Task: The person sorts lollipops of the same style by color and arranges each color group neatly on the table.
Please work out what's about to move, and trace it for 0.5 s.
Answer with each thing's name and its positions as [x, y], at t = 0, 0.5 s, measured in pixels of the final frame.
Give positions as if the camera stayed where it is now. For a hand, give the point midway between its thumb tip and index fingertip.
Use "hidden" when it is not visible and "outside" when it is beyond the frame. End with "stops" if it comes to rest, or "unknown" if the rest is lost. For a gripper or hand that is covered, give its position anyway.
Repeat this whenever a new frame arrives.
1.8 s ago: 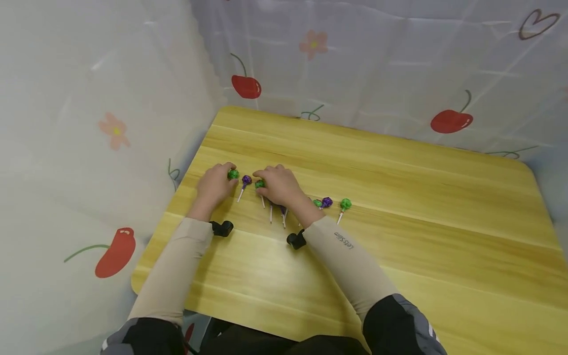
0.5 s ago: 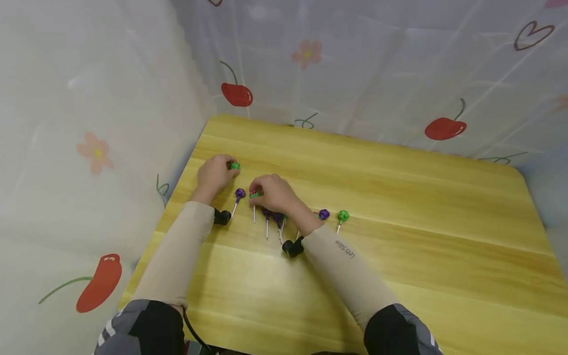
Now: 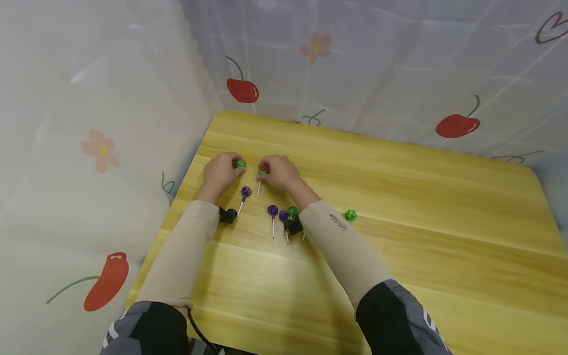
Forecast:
right hand: [260, 173] [272, 160]

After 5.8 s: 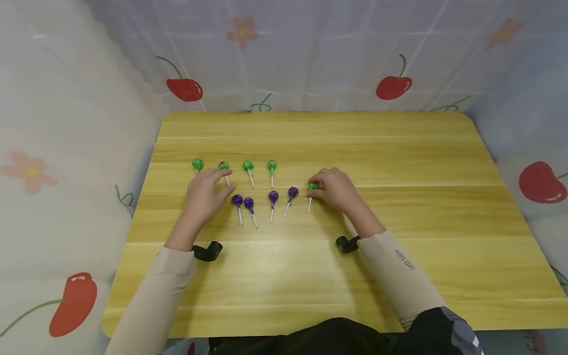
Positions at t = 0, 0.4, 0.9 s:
green lollipop: [311, 190] [311, 191] [300, 161]
left hand: [235, 179] [221, 186] [213, 190]
right hand: [310, 189] [309, 188] [299, 160]

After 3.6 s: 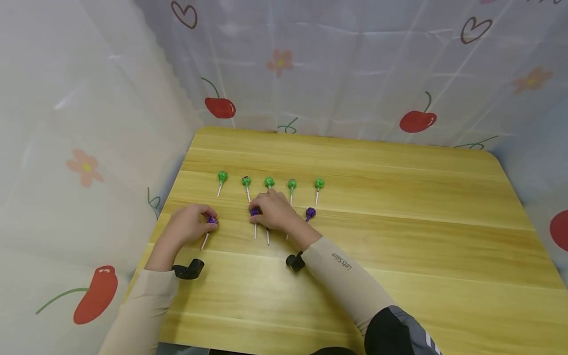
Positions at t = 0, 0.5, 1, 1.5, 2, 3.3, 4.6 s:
purple lollipop: [256, 215] [256, 215] [238, 229] [240, 229] [240, 229] hidden hidden
purple lollipop: hidden hidden hidden hidden hidden [268, 218] [263, 233]
purple lollipop: [290, 216] [290, 216] [290, 216] [290, 216] [290, 216] [290, 215] [286, 231]
left hand: [220, 222] [220, 224] [220, 225] [220, 221] [222, 217] [273, 215] [268, 231]
right hand: [251, 216] [251, 216] [235, 228] [236, 231] [235, 230] [290, 211] [286, 227]

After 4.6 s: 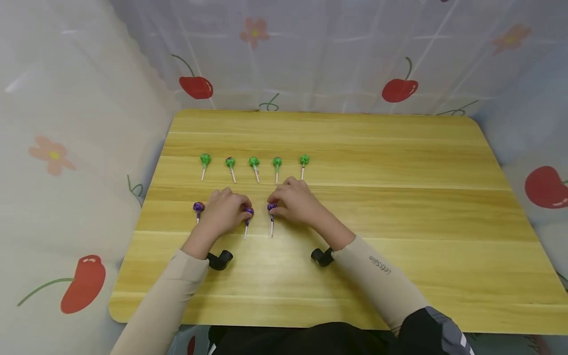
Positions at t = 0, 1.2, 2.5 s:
purple lollipop: hidden [293, 190] [305, 212]
right hand: [271, 208] [294, 186] [304, 210]

